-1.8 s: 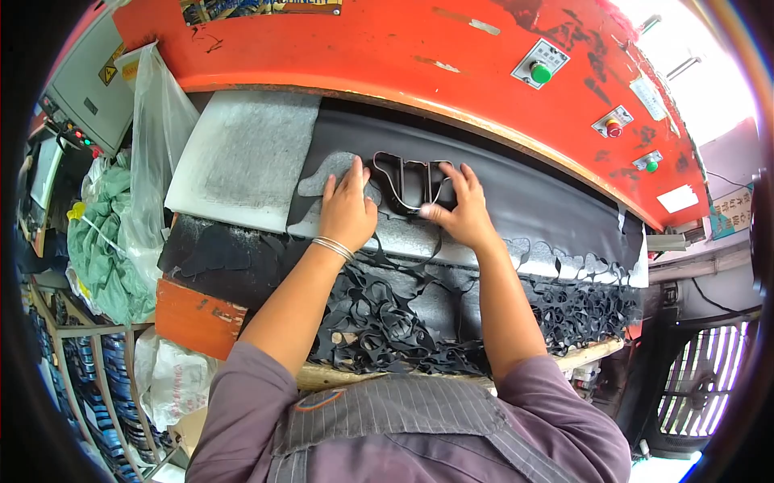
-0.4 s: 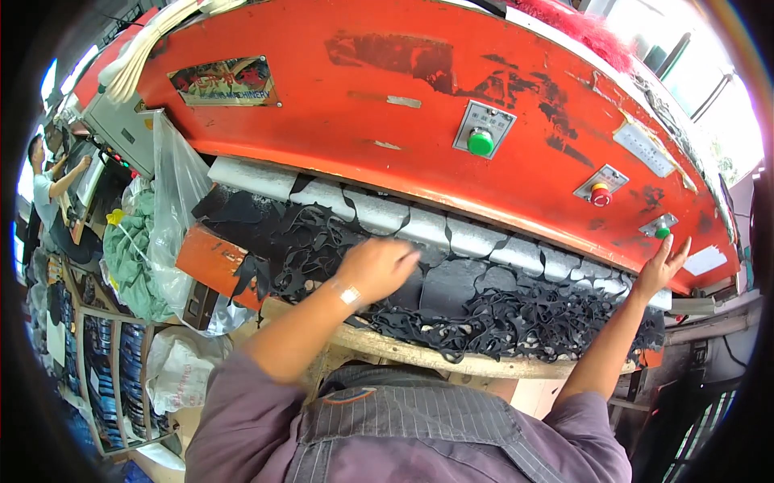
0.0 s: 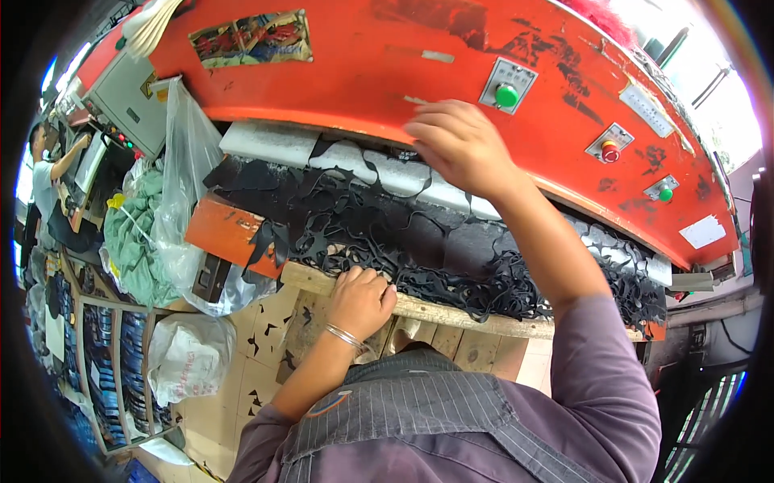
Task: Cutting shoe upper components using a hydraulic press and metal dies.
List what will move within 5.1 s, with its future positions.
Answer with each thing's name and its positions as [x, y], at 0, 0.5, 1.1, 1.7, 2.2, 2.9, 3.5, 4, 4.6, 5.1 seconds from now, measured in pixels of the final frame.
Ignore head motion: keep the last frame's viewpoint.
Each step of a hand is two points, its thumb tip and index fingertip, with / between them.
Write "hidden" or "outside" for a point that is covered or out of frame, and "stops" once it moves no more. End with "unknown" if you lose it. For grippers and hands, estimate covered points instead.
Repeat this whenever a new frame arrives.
metal cutting die: hidden [402, 144] [457, 145] [452, 144] hidden hidden [459, 150] [493, 158] [496, 159] [526, 175]
sliding press table with wooden handle: [417, 232] [440, 230] [440, 230] [440, 230] [440, 230] [438, 226] [438, 240] stops
left hand: [393, 291]/[382, 292] [379, 219]/[376, 217] [413, 170]/[414, 136] [405, 162]/[406, 134] [526, 97]/[510, 102] [409, 294]/[397, 296] [402, 287]/[411, 265] [461, 175]/[456, 138] [458, 174]/[455, 140] [507, 101]/[492, 110]
right hand: [431, 138]/[422, 121] [394, 140]/[388, 141] [473, 181]/[486, 154] [467, 182]/[478, 152] [669, 169]/[684, 182] [448, 324]/[459, 306] [452, 137]/[453, 136] [501, 183]/[520, 165] [498, 192]/[512, 168] [657, 170]/[680, 177]

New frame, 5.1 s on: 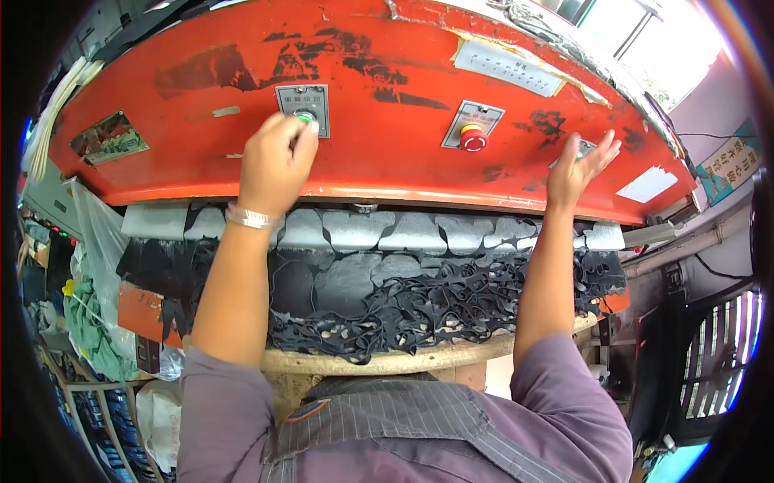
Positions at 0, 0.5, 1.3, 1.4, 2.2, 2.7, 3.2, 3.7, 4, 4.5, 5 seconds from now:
metal cutting die: [364, 206] [387, 193] [411, 180] [416, 185] [417, 192] [418, 194] [419, 195] [420, 197] [460, 192] [466, 194] [473, 196]
sliding press table with wooden handle: [369, 260] [369, 257] [379, 262] [379, 262] [379, 262] [379, 262] [389, 259] [405, 251] stops
left hand: [314, 130]/[302, 147] [360, 352]/[350, 354] [371, 221]/[367, 189] [374, 220]/[369, 187] [364, 202]/[357, 171] [362, 263]/[351, 269] [395, 354]/[388, 354] [384, 264]/[384, 262] [421, 211]/[415, 181] [430, 216]/[420, 178] [361, 138]/[360, 134]
right hand: [573, 135]/[611, 133] [396, 223]/[396, 215] [430, 169]/[436, 168] [435, 176]/[441, 176] [448, 204]/[469, 166] [479, 270]/[491, 234] [420, 364]/[414, 344] [408, 180]/[406, 179] [479, 184]/[485, 189] [472, 227]/[484, 197] [540, 161]/[569, 141]

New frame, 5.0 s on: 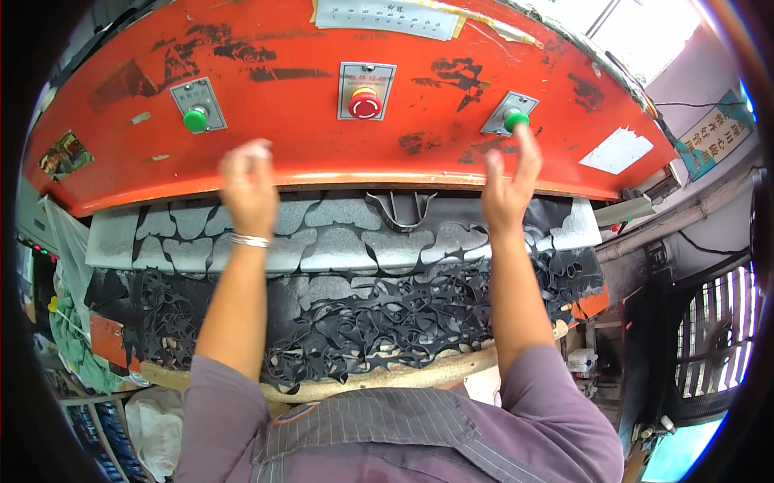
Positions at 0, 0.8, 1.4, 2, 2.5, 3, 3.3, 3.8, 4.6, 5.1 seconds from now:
metal cutting die: [402, 208] [400, 209] [400, 210] [302, 333] [300, 349] [319, 364] hidden hidden [466, 177] [452, 196]
stack of cut black leather pieces: hidden hidden hidden [315, 317] [101, 304] [117, 347] outside outside hidden hidden
sliding press table with wooden handle: [345, 273] [334, 268] [368, 270] stops
left hand: [264, 154]/[267, 148] [336, 382]/[330, 380] [351, 343]/[355, 325] [304, 308]/[310, 286] [119, 294]/[105, 294] [119, 354]/[119, 363] outside outside [260, 239]/[255, 231] [415, 227]/[406, 200]
right hand: [485, 159]/[522, 132] [372, 391]/[370, 368] [407, 244]/[405, 188] [325, 373]/[320, 333] [320, 377]/[325, 339] [329, 342]/[311, 347] [351, 307]/[339, 316] [343, 314]/[332, 320] [482, 183]/[488, 181] [471, 221]/[470, 191]

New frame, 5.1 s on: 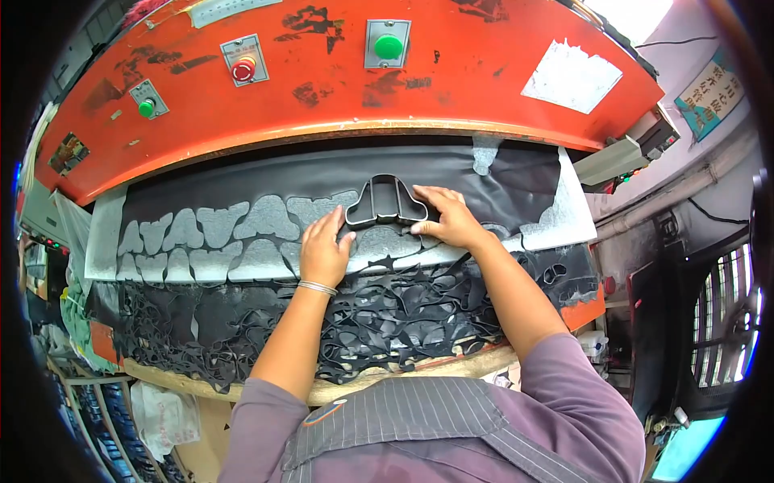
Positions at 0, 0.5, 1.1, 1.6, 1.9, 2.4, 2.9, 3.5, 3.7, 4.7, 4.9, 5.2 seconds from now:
metal cutting die: [386, 202] [386, 203] [386, 205] [386, 208] [386, 209] [393, 158] [440, 195] [443, 195] [443, 195] [443, 195] [456, 175] [461, 189]
sliding press table with wooden handle: [339, 278] [339, 278] [339, 278] [328, 266] [341, 267] [346, 278] [346, 278] [346, 278] [346, 278] [364, 258] [383, 270] [383, 270]
left hand: [352, 237]/[340, 208] [349, 233]/[343, 212] [110, 199]/[120, 210] [357, 385]/[350, 373] [358, 372]/[347, 366] [391, 290]/[393, 271] [407, 221]/[390, 182] [248, 155]/[253, 151] [120, 163]/[132, 166] [367, 369]/[350, 370] [453, 292]/[448, 278] [479, 338]/[483, 314]
right hand: [417, 227]/[417, 193] [414, 230]/[412, 194] [411, 159]/[437, 147] [386, 386]/[384, 366] [379, 354]/[387, 343] [398, 165]/[399, 166] [449, 225]/[462, 185] [447, 212]/[470, 159] [402, 142]/[434, 112] [412, 345]/[409, 329] [393, 207]/[382, 203] [421, 169]/[419, 167]

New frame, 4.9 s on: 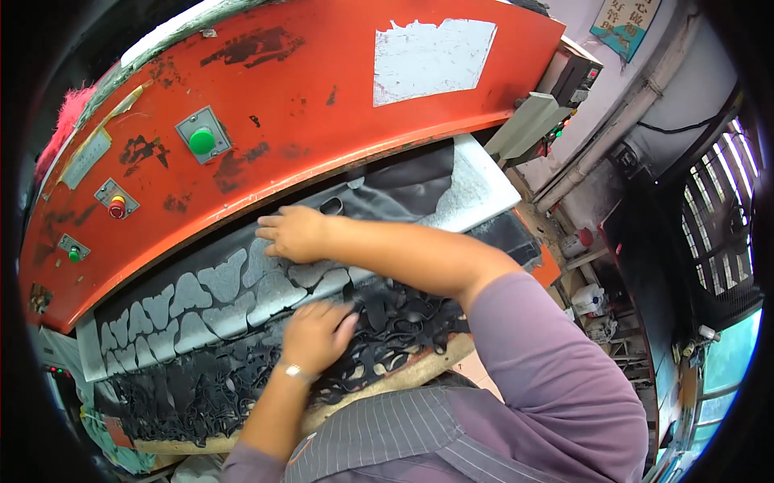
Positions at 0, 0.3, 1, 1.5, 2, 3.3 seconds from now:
metal cutting die: [317, 215] [316, 233] [372, 217] [372, 218] [370, 237] [373, 209]
left hand: [353, 327]/[346, 314] [402, 361]/[402, 334] [346, 254]/[332, 236] [342, 253]/[336, 234] [124, 309]/[105, 308] [306, 372]/[301, 375]
right hand: [281, 263]/[274, 261] [289, 220]/[287, 218] [406, 237]/[400, 203] [411, 241]/[403, 207] [315, 264]/[316, 218] [341, 242]/[339, 236]

